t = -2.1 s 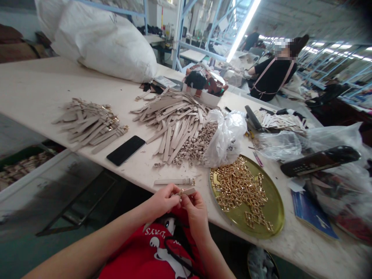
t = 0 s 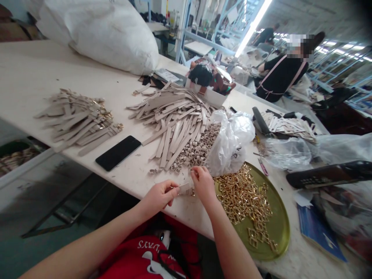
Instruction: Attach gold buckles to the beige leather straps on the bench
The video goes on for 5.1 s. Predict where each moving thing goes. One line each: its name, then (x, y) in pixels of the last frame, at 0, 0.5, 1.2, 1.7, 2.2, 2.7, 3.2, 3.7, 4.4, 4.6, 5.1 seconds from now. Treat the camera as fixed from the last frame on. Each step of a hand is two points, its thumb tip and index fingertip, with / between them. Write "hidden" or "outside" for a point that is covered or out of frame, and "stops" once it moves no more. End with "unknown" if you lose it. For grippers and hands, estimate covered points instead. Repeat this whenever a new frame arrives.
beige leather strap: (183, 188) (179, 188) (179, 193) (182, 195) (181, 202) (182, 200) (183, 198) (181, 203) (182, 197) (183, 200) (178, 214)
small beige keeper loop: (191, 170) (192, 182) (190, 194) (190, 195) (188, 201) (187, 200) (187, 198) hidden hidden hidden hidden
left hand: (181, 191)/(180, 194) (177, 190)/(175, 194) (175, 197)/(174, 200) (178, 199)/(176, 204) (177, 207)/(177, 209) (179, 202)/(179, 207) (180, 199)/(180, 204) (180, 203)/(179, 210) (178, 201)/(178, 194) (178, 200)/(178, 193) (181, 215)/(177, 215)
right hand: (192, 174)/(190, 174) (195, 176)/(193, 176) (186, 198)/(189, 186) (191, 190)/(191, 184) (190, 192)/(189, 186) (184, 192)/(184, 187) (191, 190)/(188, 189) (186, 201)/(183, 201) (191, 201)/(184, 202) (192, 200)/(185, 202) (184, 215)/(181, 216)

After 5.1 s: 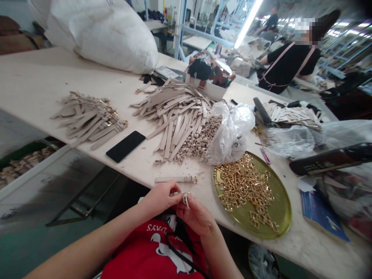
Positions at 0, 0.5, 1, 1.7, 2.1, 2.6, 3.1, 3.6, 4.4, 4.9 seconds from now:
beige leather strap: (181, 196) (180, 200) (182, 201) (183, 204) (183, 183) (172, 169) stops
beige leather strap: hidden hidden hidden hidden hidden (169, 141) (158, 155) (159, 189) (186, 174) (186, 180)
left hand: (184, 195)/(180, 197) (182, 207)/(183, 203) (184, 204)/(185, 203) (187, 207)/(182, 212) (187, 188)/(179, 193) (175, 154)/(172, 154) (159, 141)/(156, 140) (175, 170)/(173, 174) (184, 175)/(186, 175) unknown
right hand: (186, 196)/(184, 197) (184, 199)/(188, 196) (182, 201)/(183, 200) (189, 201)/(184, 201) (189, 182)/(182, 181) (188, 168)/(186, 165) (185, 163)/(184, 163) (184, 161)/(182, 160) (194, 176)/(194, 175) (225, 174)/(223, 176)

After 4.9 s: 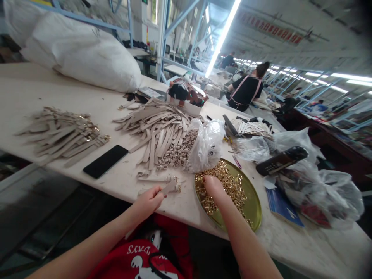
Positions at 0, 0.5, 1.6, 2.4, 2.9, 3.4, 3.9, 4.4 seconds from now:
beige leather strap: (168, 189) (168, 195) (169, 193) (166, 201) (169, 197) (172, 203) (167, 185) (164, 181)
gold buckle: hidden hidden (175, 191) (169, 200) (165, 199) (161, 205) hidden hidden
right hand: (205, 181)/(204, 183) (203, 184)/(203, 184) (177, 188)/(176, 186) (175, 195)/(172, 202) (171, 196)/(169, 197) (168, 206)/(172, 207) (176, 167)/(175, 169) (170, 175)/(171, 178)

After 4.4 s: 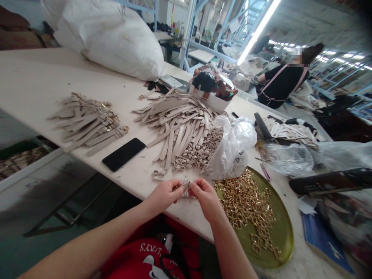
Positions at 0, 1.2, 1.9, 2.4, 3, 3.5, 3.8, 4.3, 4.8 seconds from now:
beige leather strap: (183, 188) (189, 215) (185, 203) (184, 217) (185, 225) (186, 204) (177, 190) stops
beige leather strap: hidden hidden hidden hidden hidden hidden hidden (167, 148) (154, 234)
gold buckle: hidden hidden (198, 200) (195, 215) (195, 218) (197, 203) (192, 188) (192, 188) hidden
left hand: (186, 187)/(181, 195) (182, 213)/(181, 202) (184, 209)/(183, 207) (184, 218)/(185, 215) (186, 227)/(186, 223) (187, 211)/(189, 198) (173, 166)/(172, 166) (167, 154)/(169, 151) (178, 213)/(179, 212)
right hand: (191, 184)/(192, 186) (198, 208)/(188, 212) (192, 201)/(194, 206) (188, 212)/(187, 214) (190, 217)/(186, 220) (195, 203)/(190, 200) (197, 184)/(194, 183) (198, 186)/(197, 184) (186, 188)/(181, 188)

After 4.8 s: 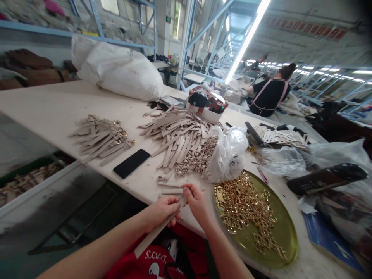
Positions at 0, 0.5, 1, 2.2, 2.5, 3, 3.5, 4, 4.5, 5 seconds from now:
beige leather strap: (162, 226) (165, 200) (178, 182) (190, 203) (191, 196) (188, 195) (184, 200) (181, 207) (185, 208) (187, 200)
gold buckle: hidden hidden hidden hidden hidden (223, 192) (192, 202) (191, 204) (191, 203) (184, 202)
left hand: (181, 206)/(182, 208) (174, 190)/(178, 186) (176, 185)/(177, 192) (190, 202)/(187, 206) (190, 197)/(189, 199) (189, 194)/(188, 198) (189, 205)/(186, 209) (186, 208)/(184, 213) (186, 211)/(182, 219) (186, 203)/(182, 210)
right hand: (187, 186)/(183, 188) (185, 172)/(184, 175) (190, 178)/(190, 177) (193, 203)/(191, 202) (213, 192)/(211, 191) (219, 189)/(218, 191) (191, 208)/(191, 205) (194, 207)/(194, 202) (194, 203)/(193, 202) (190, 201)/(188, 205)

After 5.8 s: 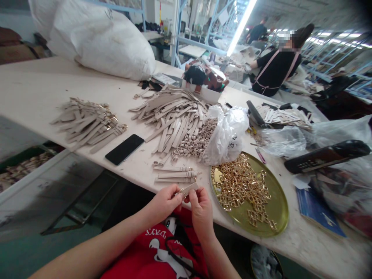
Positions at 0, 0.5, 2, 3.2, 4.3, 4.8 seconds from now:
beige leather strap: (187, 190) (189, 197) (181, 179) (177, 165) (182, 179) (179, 182)
left hand: (185, 195)/(182, 201) (187, 201)/(177, 203) (180, 182)/(177, 188) (178, 167)/(176, 174) (179, 184)/(183, 179) (180, 183)/(175, 179)
right hand: (192, 190)/(190, 195) (187, 199)/(189, 199) (195, 158)/(195, 157) (190, 161)/(190, 161) (184, 181)/(185, 184) (184, 180)/(182, 182)

